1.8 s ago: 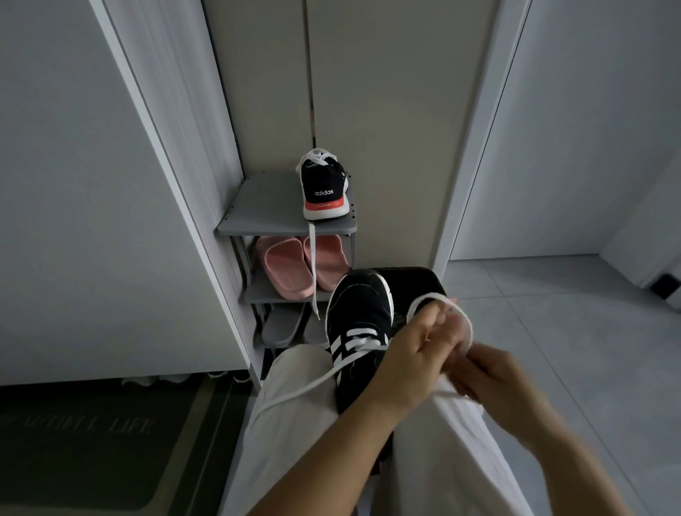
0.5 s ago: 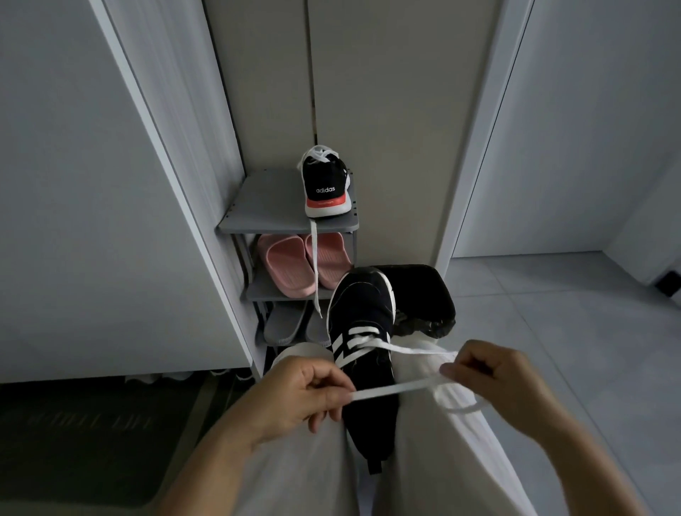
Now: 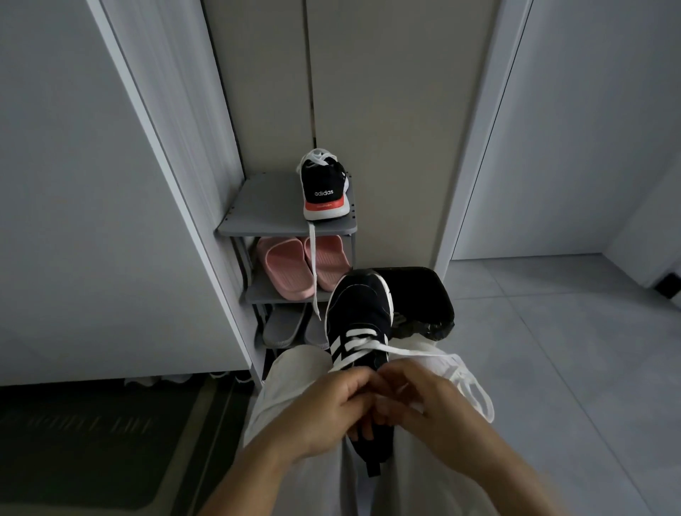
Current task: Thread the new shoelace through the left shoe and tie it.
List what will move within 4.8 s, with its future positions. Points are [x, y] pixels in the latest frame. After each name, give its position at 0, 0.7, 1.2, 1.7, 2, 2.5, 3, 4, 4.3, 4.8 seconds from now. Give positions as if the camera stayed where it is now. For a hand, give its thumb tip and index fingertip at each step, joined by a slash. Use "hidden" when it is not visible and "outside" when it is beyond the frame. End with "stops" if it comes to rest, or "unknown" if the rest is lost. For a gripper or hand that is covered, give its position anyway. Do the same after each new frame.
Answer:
white shoelace: [394, 353] [388, 352] [372, 346] [368, 341] [368, 342] [356, 358] [377, 350] [361, 350] [373, 345] [348, 363]
left hand: [378, 395]/[390, 397] [365, 376]/[370, 371] [368, 369]/[385, 357] [370, 359]/[381, 349] [372, 366]/[386, 360] [131, 404]/[137, 403] [364, 391]/[364, 365] [352, 380]/[347, 361] [363, 374]/[362, 367] [264, 413]/[266, 414]
right hand: [371, 402]/[372, 391] [388, 380]/[391, 385] [393, 361]/[394, 366] [385, 358]/[382, 362] [383, 355]/[379, 358] [415, 383]/[413, 378] [432, 347]/[434, 330] [386, 353]/[383, 343] [397, 354]/[393, 348] [399, 350]/[394, 343]

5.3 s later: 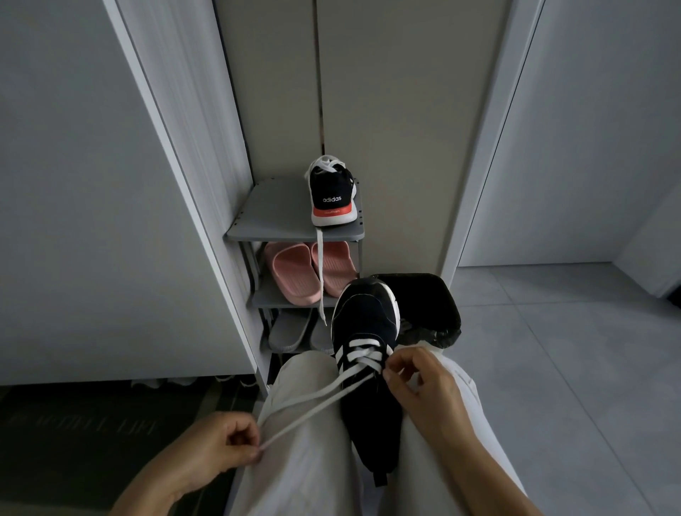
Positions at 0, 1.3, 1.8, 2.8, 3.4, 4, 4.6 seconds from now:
white shoelace: [355, 370] [348, 357] [339, 381] [328, 389] [344, 378] [347, 359] [350, 361]
left hand: [263, 453]/[260, 452] [327, 311]/[318, 314] [324, 372]/[325, 400] [280, 364]/[274, 372] [312, 376]/[312, 395] [345, 397]/[341, 395] [336, 366]/[343, 368]
right hand: [387, 368]/[388, 362] [277, 430]/[260, 453] [285, 423]/[274, 458] [348, 399]/[355, 431] [375, 393]/[374, 415] [336, 385]/[346, 399] [356, 375]/[350, 374]

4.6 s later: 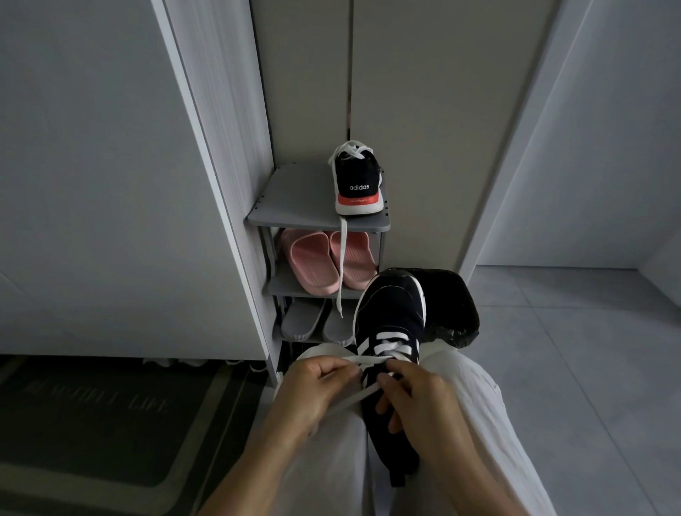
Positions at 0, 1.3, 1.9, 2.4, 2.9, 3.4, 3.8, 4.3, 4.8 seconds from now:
white shoelace: [375, 360] [379, 355] [383, 353] [387, 364] [380, 361] [387, 362] [391, 363] [394, 363] [399, 366]
left hand: [360, 363]/[367, 367] [368, 361]/[369, 379] [377, 368]/[383, 376] [333, 363]/[328, 351] [343, 343]/[341, 348] [329, 346]/[331, 350] [348, 369]/[349, 364] [368, 357]/[368, 357] [387, 372]/[385, 358]
right hand: [380, 374]/[374, 373] [377, 367]/[369, 370] [389, 370]/[375, 376] [573, 379]/[564, 386] [415, 369]/[434, 393] [495, 370]/[494, 376] [511, 378]/[527, 401] [425, 368]/[446, 397] [484, 388]/[500, 414]

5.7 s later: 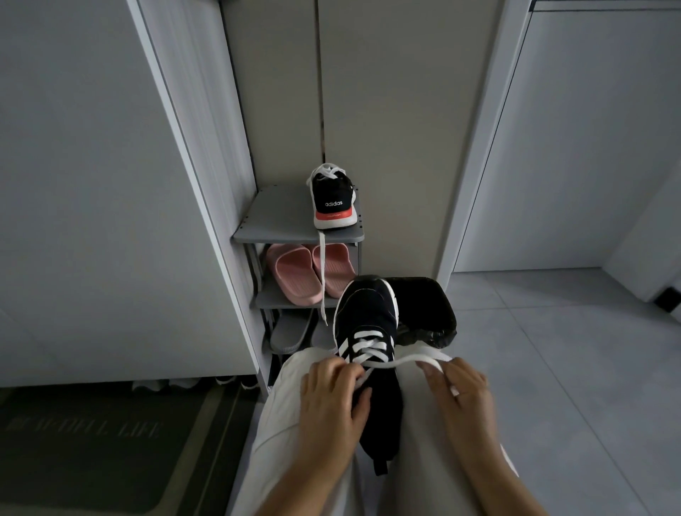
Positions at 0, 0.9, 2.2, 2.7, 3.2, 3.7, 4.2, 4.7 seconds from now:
white shoelace: [376, 359] [388, 337] [370, 323] [376, 320] [377, 343] [376, 346] [372, 343] [372, 342]
left hand: [372, 389]/[367, 374] [392, 339]/[395, 317] [321, 258]/[327, 252] [445, 364]/[435, 359] [420, 396]/[420, 378] [405, 397]/[413, 417] [380, 381]/[395, 368] [375, 381]/[390, 373]
right hand: [428, 362]/[437, 391] [425, 357]/[418, 351] [483, 375]/[482, 375] [439, 316]/[426, 335] [444, 348]/[433, 369] [403, 396]/[405, 406] [403, 367]/[409, 383] [398, 371]/[409, 390]

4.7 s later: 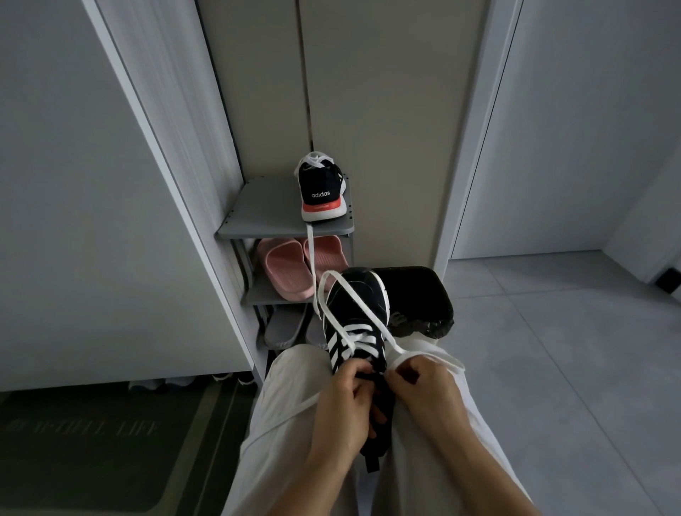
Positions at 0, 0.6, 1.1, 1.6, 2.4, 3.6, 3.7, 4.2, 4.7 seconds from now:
white shoelace: [362, 339] [359, 349] [355, 364] [375, 357] [347, 370] [342, 351] [337, 352] [335, 350] [354, 347]
left hand: [365, 379]/[381, 371] [253, 401]/[256, 406] [108, 436]/[101, 441] [381, 396]/[369, 381] [211, 450]/[211, 454] [333, 346]/[357, 341] [317, 330]/[334, 318] [237, 301]/[248, 304] [367, 386]/[376, 357]
right hand: [390, 368]/[401, 388] [430, 343]/[423, 347] [442, 352]/[435, 351] [447, 353]/[438, 351] [421, 371]/[412, 368] [278, 426]/[266, 412] [272, 430]/[262, 434] [323, 407]/[329, 408] [352, 381]/[348, 378]

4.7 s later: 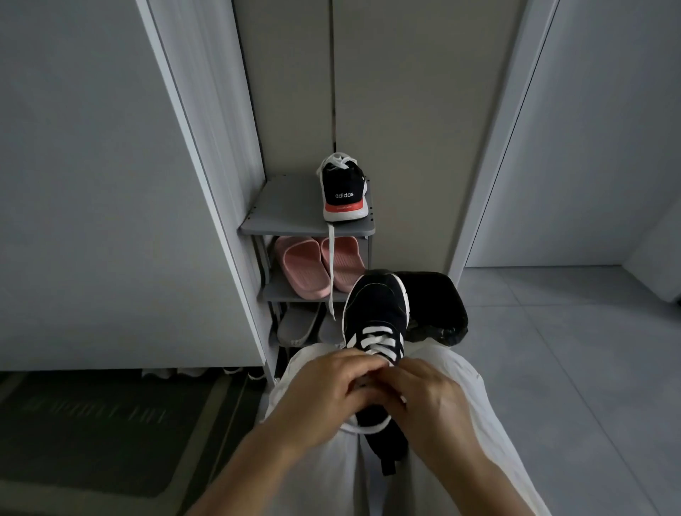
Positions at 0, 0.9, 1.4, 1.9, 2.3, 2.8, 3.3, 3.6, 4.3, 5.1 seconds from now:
white shoelace: [376, 349] [374, 349] [361, 362] [363, 360] [363, 361] [366, 360] [370, 356] [372, 360] [371, 365] [378, 367]
left hand: [388, 389]/[398, 360] [362, 394]/[368, 357] [309, 383]/[314, 363] [359, 392]/[364, 395] [342, 382]/[345, 383] [351, 374]/[354, 374] [360, 374]/[366, 374] [356, 380]/[356, 370] [333, 363]/[333, 359] [337, 366]/[332, 356]
right hand: [373, 383]/[367, 379] [369, 380]/[363, 377] [382, 379]/[371, 371] [366, 388]/[356, 382] [369, 386]/[368, 374] [370, 386]/[358, 377] [372, 375]/[364, 380] [412, 363]/[404, 373] [399, 371]/[404, 377] [509, 350]/[512, 367]

